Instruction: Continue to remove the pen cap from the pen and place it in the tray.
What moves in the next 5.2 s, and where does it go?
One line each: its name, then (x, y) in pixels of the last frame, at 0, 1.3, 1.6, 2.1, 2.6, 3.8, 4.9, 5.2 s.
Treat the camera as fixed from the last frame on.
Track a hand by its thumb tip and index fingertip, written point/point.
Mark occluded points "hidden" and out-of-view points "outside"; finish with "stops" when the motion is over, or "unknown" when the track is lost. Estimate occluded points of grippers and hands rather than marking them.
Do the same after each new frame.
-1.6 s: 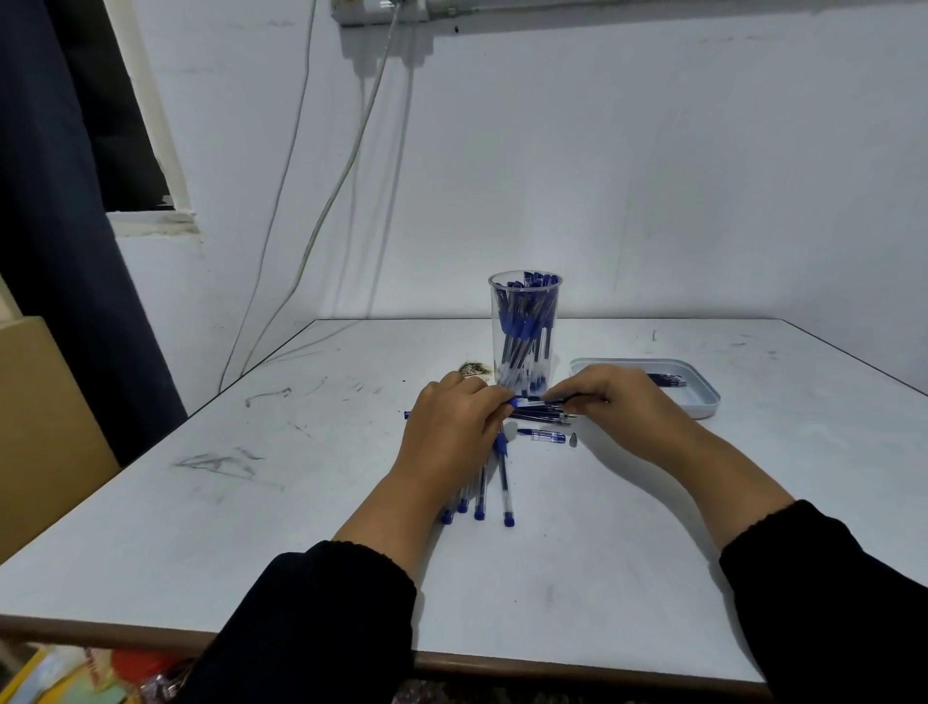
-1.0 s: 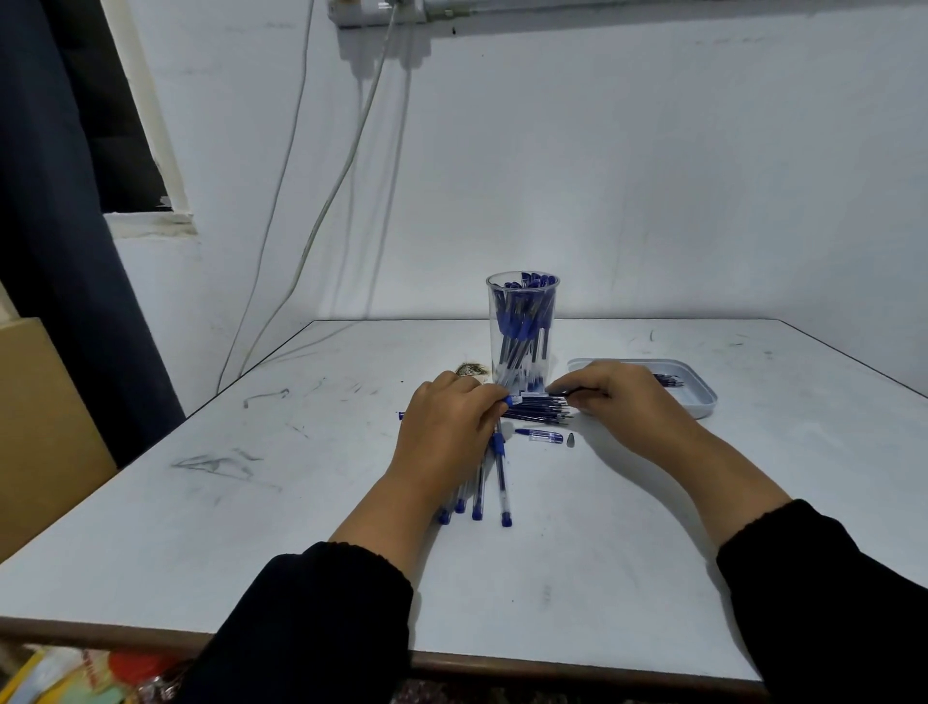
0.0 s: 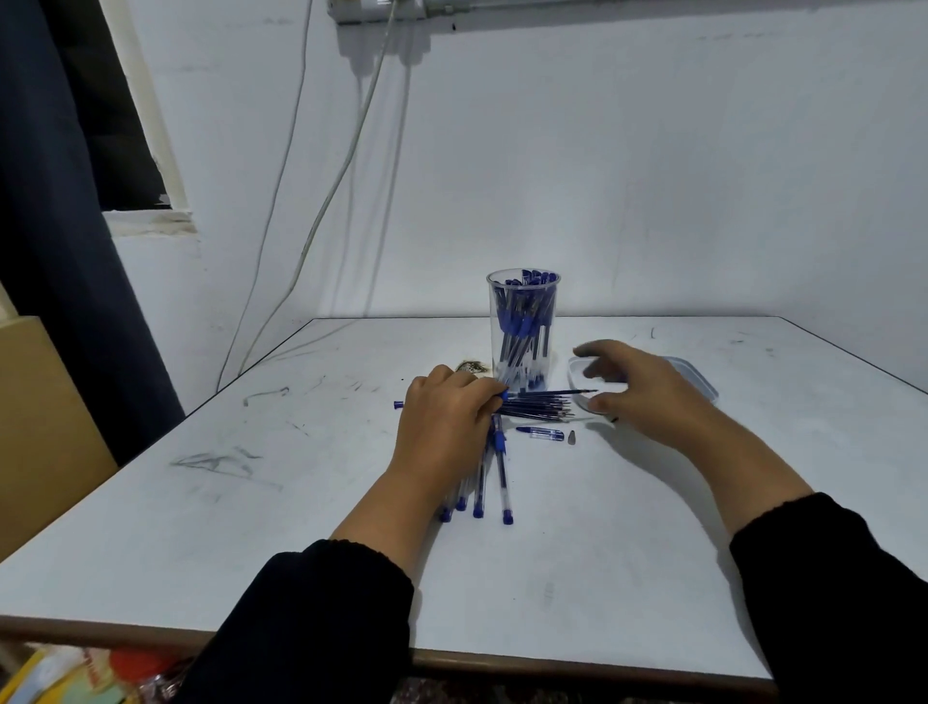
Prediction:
blue pen with clear barrel: (503, 396) (515, 400) (517, 399) (523, 399) (525, 398) (527, 400) (505, 400) (505, 399)
clear pen cap with blue clip: (541, 433) (541, 433) (541, 433) (541, 433) (541, 433) (541, 433) (544, 402) (545, 402)
small metal pen tip: (571, 437) (570, 400) (551, 399) (539, 396) hidden hidden hidden hidden
left hand: (489, 399)/(498, 388) (503, 405)/(507, 395) (504, 403)/(509, 393) (515, 400)/(517, 393) (517, 400)/(518, 392) (522, 401)/(521, 390) (493, 404)/(499, 393) (493, 402)/(499, 390)
right hand: (585, 401)/(571, 356) (573, 410)/(565, 412) (557, 407)/(549, 396) (541, 384)/(539, 416) (537, 386)/(535, 418) (539, 391)/(542, 418) (548, 406)/(543, 406) (553, 401)/(546, 402)

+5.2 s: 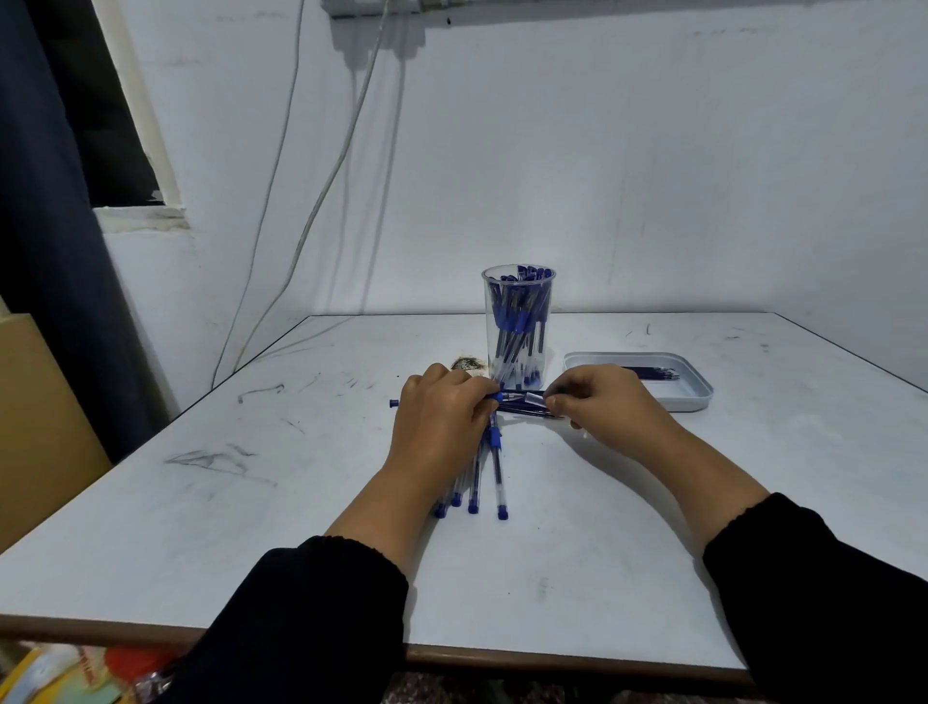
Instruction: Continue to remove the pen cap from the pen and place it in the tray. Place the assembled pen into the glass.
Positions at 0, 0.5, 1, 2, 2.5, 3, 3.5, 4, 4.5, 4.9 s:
blue pen with clear barrel: (500, 395) (505, 395) (506, 391) (506, 364) (543, 217) (503, 295) hidden hidden hidden hidden
blue pen with clear barrel: (497, 467) (497, 467) (497, 467) (497, 467) (497, 467) (497, 467) (497, 467) (513, 465) (500, 457) (506, 415)
clear pen cap with blue clip: (539, 398) (534, 394) (535, 390) (553, 344) (569, 171) hidden hidden hidden hidden hidden
clear pen cap with blue clip: hidden hidden hidden hidden hidden hidden hidden (508, 421) (534, 418) (557, 415)
left hand: (488, 399)/(494, 386) (491, 394)/(500, 384) (494, 384)/(493, 386) (493, 364)/(487, 357) (528, 303)/(473, 274) (528, 298)/(486, 279) (476, 355)/(472, 342) (466, 393)/(472, 377) (478, 387)/(485, 387) (491, 402)/(500, 393)
right hand: (548, 397)/(541, 398) (543, 400)/(538, 388) (548, 400)/(541, 386) (568, 349)/(564, 334) (579, 172)/(576, 158) (494, 249)/(504, 282) (521, 353)/(509, 343) (531, 442)/(510, 432) (527, 445)/(518, 440) (545, 413)/(529, 404)

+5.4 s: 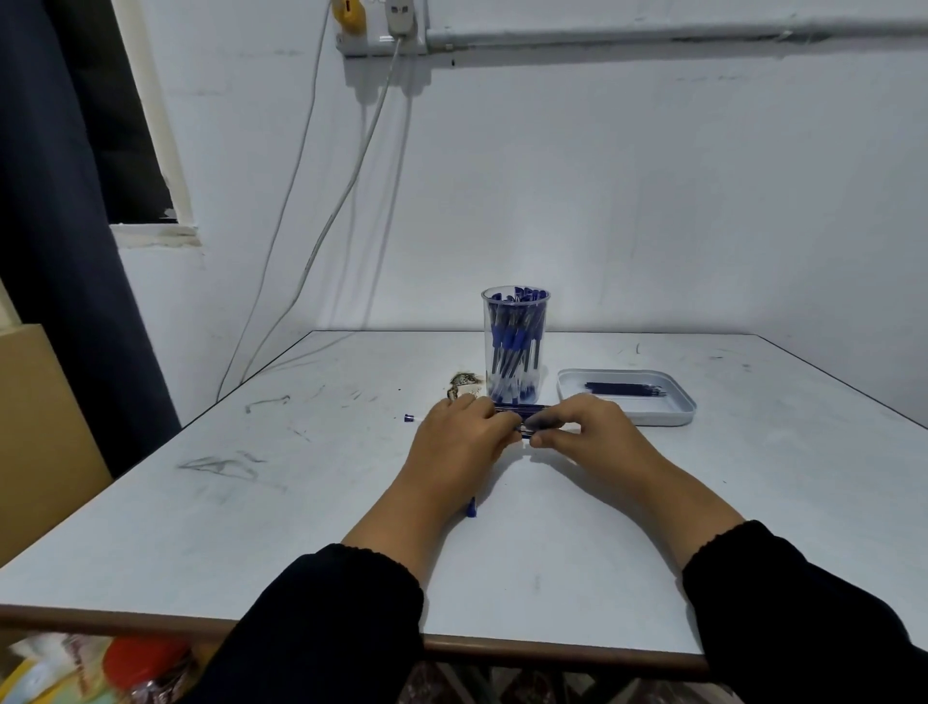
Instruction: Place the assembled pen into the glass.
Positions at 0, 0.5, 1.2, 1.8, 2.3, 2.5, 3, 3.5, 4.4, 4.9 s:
blue pen with clear barrel: (515, 430) (518, 431) (486, 417) (504, 420) (505, 419) (505, 419) (505, 420) (502, 419) (495, 417) (506, 420)
small metal pen tip: hidden hidden hidden hidden hidden hidden hidden (528, 419) (540, 445) (541, 450)
left hand: (517, 428)/(512, 428) (527, 427)/(520, 427) (479, 413)/(493, 403) (500, 420)/(507, 412) (500, 420)/(504, 415) (499, 421)/(503, 415) (498, 420)/(504, 414) (495, 419)/(502, 416) (489, 415)/(493, 411) (497, 419)/(501, 415)
right hand: (533, 434)/(521, 423) (530, 438)/(524, 421) (535, 430)/(530, 426) (520, 424)/(518, 417) (522, 414)/(515, 421) (517, 432)/(516, 408) (516, 425)/(513, 408) (530, 431)/(527, 412) (538, 450)/(531, 439) (532, 416)/(525, 411)

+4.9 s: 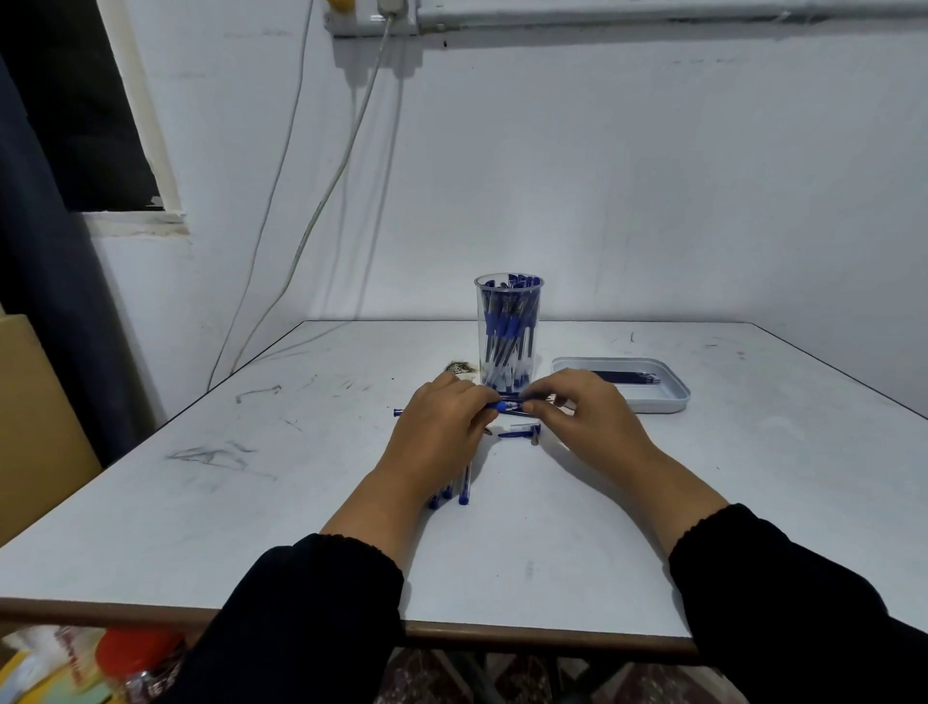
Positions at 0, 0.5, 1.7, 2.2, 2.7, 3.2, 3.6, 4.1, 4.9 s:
blue pen with clear barrel: (499, 408) (450, 384) (476, 391) (495, 401) stops
thin blue ink refill: (519, 406) (547, 377) (593, 369) hidden hidden hidden hidden hidden hidden
shallow grey tray: (626, 385) (626, 385) (626, 385) (592, 382) (590, 386) (594, 389) (596, 394) (638, 396) (638, 396)
left hand: (490, 407)/(494, 403) (427, 392)/(443, 377) (454, 400)/(466, 388) (479, 401)/(487, 398) (479, 398)/(487, 396) stops
right hand: (526, 404)/(519, 399) (590, 378)/(581, 382) (598, 369)/(588, 366) (611, 388)/(591, 382) (611, 392)/(595, 383) (621, 394)/(613, 389) (613, 402)/(611, 400) (558, 371)/(546, 377) (546, 389)/(532, 395)

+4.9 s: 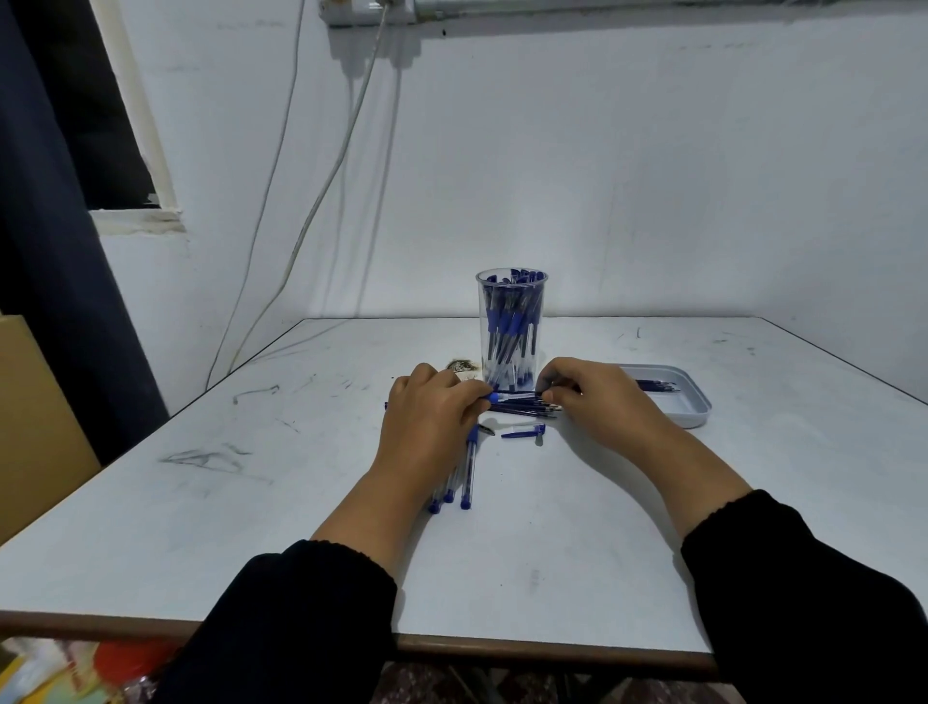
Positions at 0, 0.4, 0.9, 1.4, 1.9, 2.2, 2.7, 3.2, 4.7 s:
small metal pen tip: (538, 440) (538, 440) (538, 440) (538, 440) (539, 441) (538, 397) (522, 395) (524, 391) (526, 385)
right hand: (551, 388)/(536, 394) (547, 391)/(536, 394) (545, 396)/(523, 354) (542, 395)/(527, 391) (534, 441)/(534, 437) (537, 401)/(536, 396) (527, 399)/(521, 391) (524, 366)/(520, 398) (528, 375)/(520, 394)

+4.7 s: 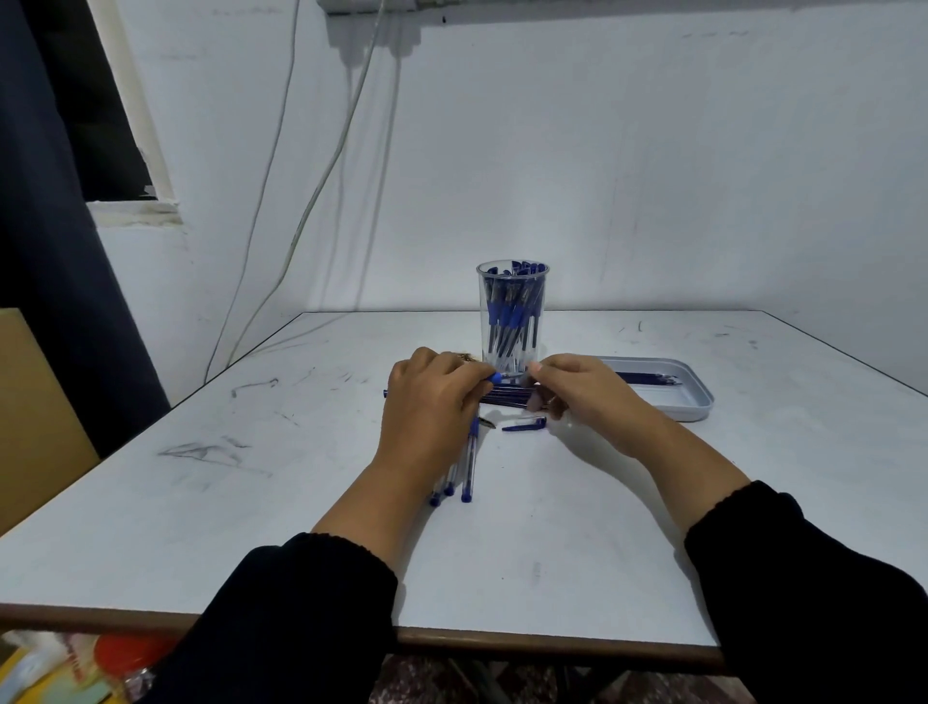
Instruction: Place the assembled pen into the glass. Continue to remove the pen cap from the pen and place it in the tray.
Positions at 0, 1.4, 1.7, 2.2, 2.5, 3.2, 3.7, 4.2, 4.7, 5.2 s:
blue pen with clear barrel: (494, 379) (492, 388) (494, 382) (492, 380) (493, 377) (514, 289) (541, 248) (504, 292) hidden hidden
clear pen cap with blue clip: (523, 425) (529, 385) (529, 379) (525, 377) (541, 370) (568, 290) (579, 198) hidden hidden hidden
left hand: (486, 378)/(487, 373) (475, 385)/(482, 377) (476, 370)/(484, 370) (476, 364)/(482, 373) (454, 357)/(452, 344) (452, 336)/(441, 311) (524, 288)/(482, 283) (517, 290)/(482, 275) (457, 366)/(460, 347) (423, 387)/(437, 366)
right hand: (529, 367)/(521, 387) (527, 390)/(514, 380) (528, 388)/(513, 370) (525, 381)/(510, 365) (545, 367)/(534, 355) (569, 287)/(563, 279) (593, 188)/(574, 184) (522, 266)/(495, 252) (499, 397)/(473, 390) (490, 426)/(478, 413)

